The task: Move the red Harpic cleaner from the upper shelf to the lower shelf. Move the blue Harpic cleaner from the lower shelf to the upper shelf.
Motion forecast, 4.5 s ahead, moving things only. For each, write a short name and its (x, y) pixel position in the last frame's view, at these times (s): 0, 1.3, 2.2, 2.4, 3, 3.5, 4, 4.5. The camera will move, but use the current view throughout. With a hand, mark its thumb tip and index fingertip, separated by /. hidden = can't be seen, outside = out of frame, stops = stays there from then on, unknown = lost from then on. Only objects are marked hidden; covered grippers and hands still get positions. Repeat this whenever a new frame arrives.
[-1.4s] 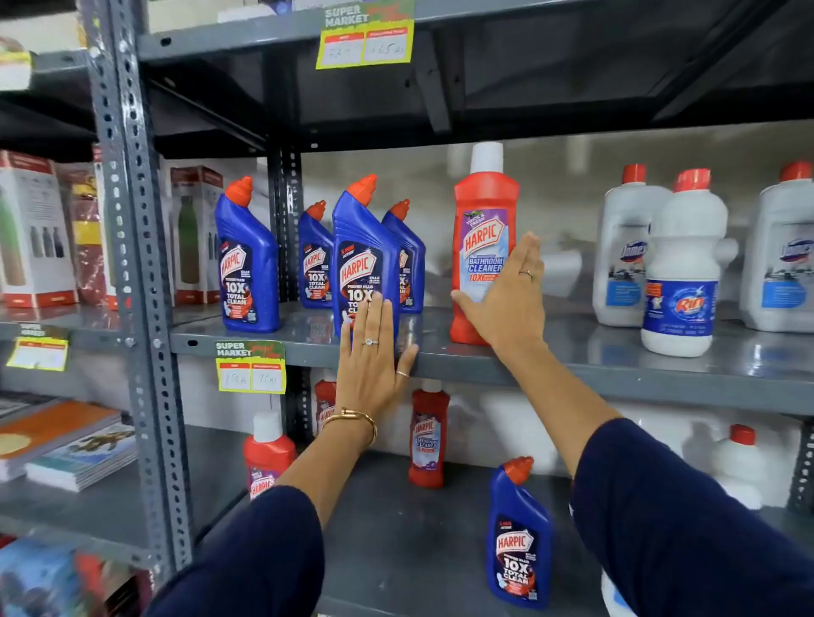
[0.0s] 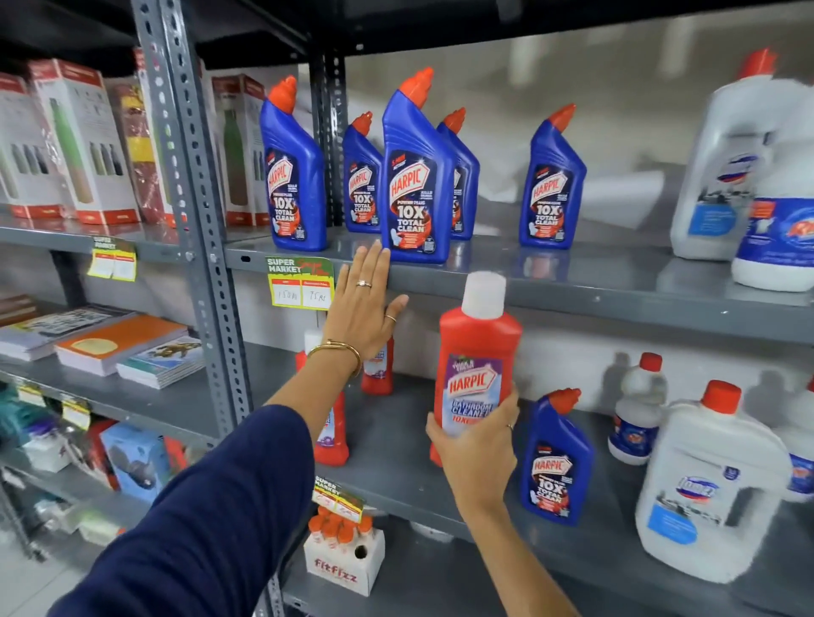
red Harpic bathroom cleaner bottle: (473, 379) (441, 402) (442, 415) stops
blue Harpic toilet cleaner bottle: (556, 464) (556, 464) (557, 454) (555, 460) (568, 376) (611, 139) (544, 177) (543, 177)
left hand: (407, 291)/(383, 247) (408, 291)/(385, 252) (492, 280)/(451, 245) (491, 281)/(452, 245) (480, 287)/(454, 251) (469, 284)/(456, 245) stops
right hand: (431, 414)/(508, 389) (407, 441)/(470, 416) (513, 461)/(589, 460) (511, 468)/(587, 463) (510, 387)/(624, 357) (541, 160)/(680, 118) (501, 192)/(600, 157) (505, 192)/(608, 161)

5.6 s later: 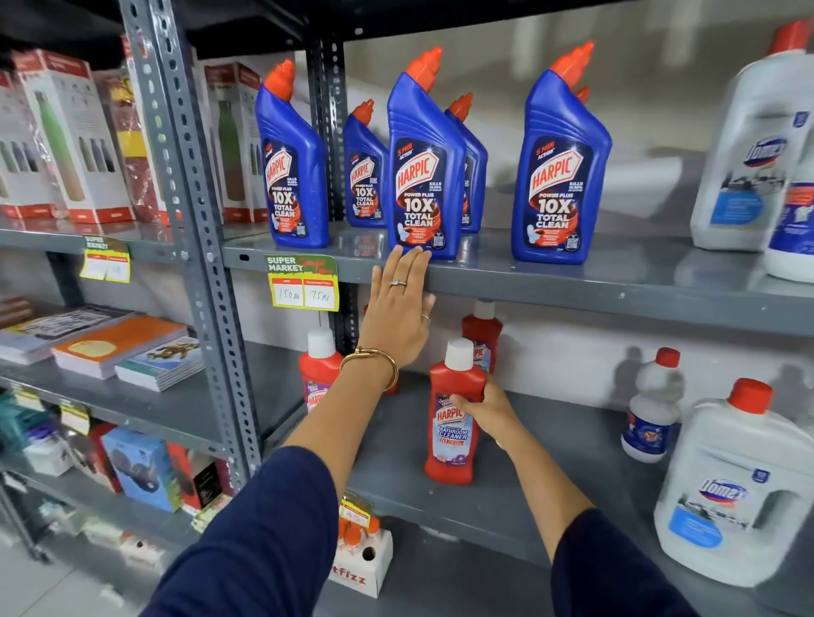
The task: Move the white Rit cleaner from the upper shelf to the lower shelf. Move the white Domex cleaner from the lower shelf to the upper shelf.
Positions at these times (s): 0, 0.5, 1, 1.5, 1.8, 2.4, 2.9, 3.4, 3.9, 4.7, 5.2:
red Harpic bathroom cleaner bottle: (454, 417) (472, 410) stops
white Rit bottle with blue label: (799, 191) (799, 191) (799, 191) outside outside (794, 415) (629, 467) (619, 461) (626, 472) stops
white Domex jug with red cap: (734, 486) (734, 486) (734, 486) (734, 486) (734, 486) (734, 486) (734, 486) (734, 486) (734, 486) (770, 496) outside
left hand: (424, 291)/(421, 248) (442, 283)/(426, 241) (620, 281)/(585, 242) (650, 282)/(606, 244) (635, 281)/(605, 243) (603, 290)/(590, 254) (608, 292)/(589, 258) (604, 292)/(591, 256) (665, 288)/(627, 247) (669, 296)/(633, 254) (669, 297)/(630, 259)
right hand: (447, 399)/(463, 379) (512, 378)/(530, 353) outside (770, 230)/outside (775, 227)/outside (690, 449)/(770, 436) (585, 501)/(634, 482) (572, 496)/(625, 480) (743, 517)/(784, 517) (668, 484)/(757, 487) outside

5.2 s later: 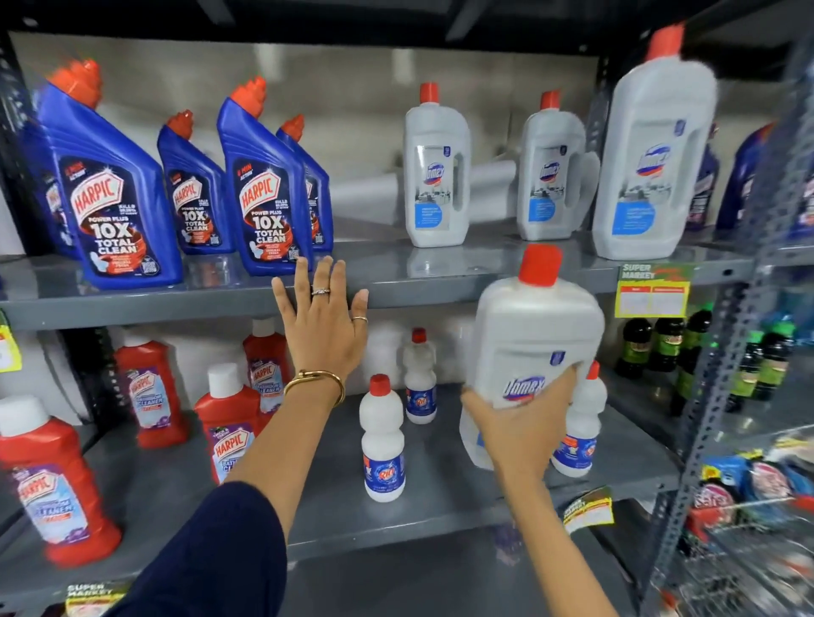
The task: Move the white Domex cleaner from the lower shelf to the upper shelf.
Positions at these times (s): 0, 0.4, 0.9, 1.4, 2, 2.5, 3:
white Domex jug with red cap: (530, 369) (561, 139) (471, 155) stops
right hand: (464, 392)/(545, 350) (484, 178)/(614, 128) (419, 171)/(504, 134) (419, 178)/(500, 139) (438, 269)/(462, 247) (371, 419)/(408, 384) (377, 433)/(405, 406)

